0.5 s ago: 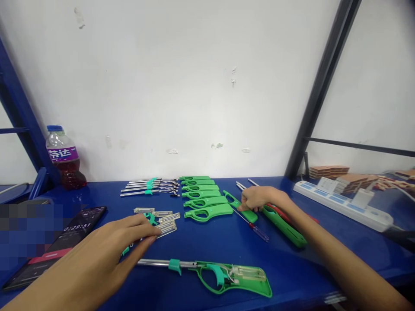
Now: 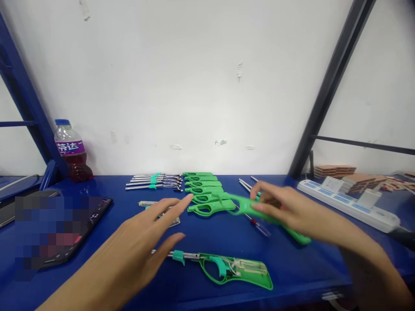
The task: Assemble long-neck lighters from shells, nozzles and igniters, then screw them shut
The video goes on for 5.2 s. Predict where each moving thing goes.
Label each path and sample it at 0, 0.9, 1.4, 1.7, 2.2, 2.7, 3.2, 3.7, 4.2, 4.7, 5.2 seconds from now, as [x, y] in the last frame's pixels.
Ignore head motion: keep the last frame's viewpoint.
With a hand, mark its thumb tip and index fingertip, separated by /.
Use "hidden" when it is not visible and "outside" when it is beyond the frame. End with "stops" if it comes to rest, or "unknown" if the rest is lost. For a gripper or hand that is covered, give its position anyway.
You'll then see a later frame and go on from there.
green lighter shell cover half: [250, 208] [236, 254] [235, 266] [234, 266] [230, 266] [228, 267] [229, 266] [232, 262] [237, 261] [239, 265] [246, 268]
green lighter body with long metal nozzle: [222, 267] [222, 270] [220, 270] [220, 271] [219, 270] [219, 270] [219, 269] [223, 266] [227, 261] [229, 266] [237, 268]
right hand: [251, 200]/[252, 203] [243, 269]/[231, 244] [242, 278]/[233, 257] [242, 275]/[232, 253] [228, 252]/[249, 274] [227, 250]/[239, 273] [228, 247]/[247, 271] [222, 281]/[219, 257] [223, 276]/[223, 252] [225, 281]/[222, 253] [230, 285]/[221, 246]

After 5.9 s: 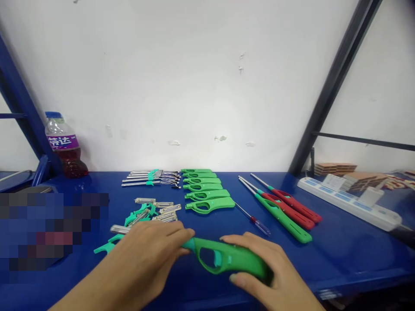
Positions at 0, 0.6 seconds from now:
left hand: [180, 243]/[191, 247] [200, 264]/[209, 245]
right hand: [228, 274]/[225, 240] [243, 258]/[240, 257]

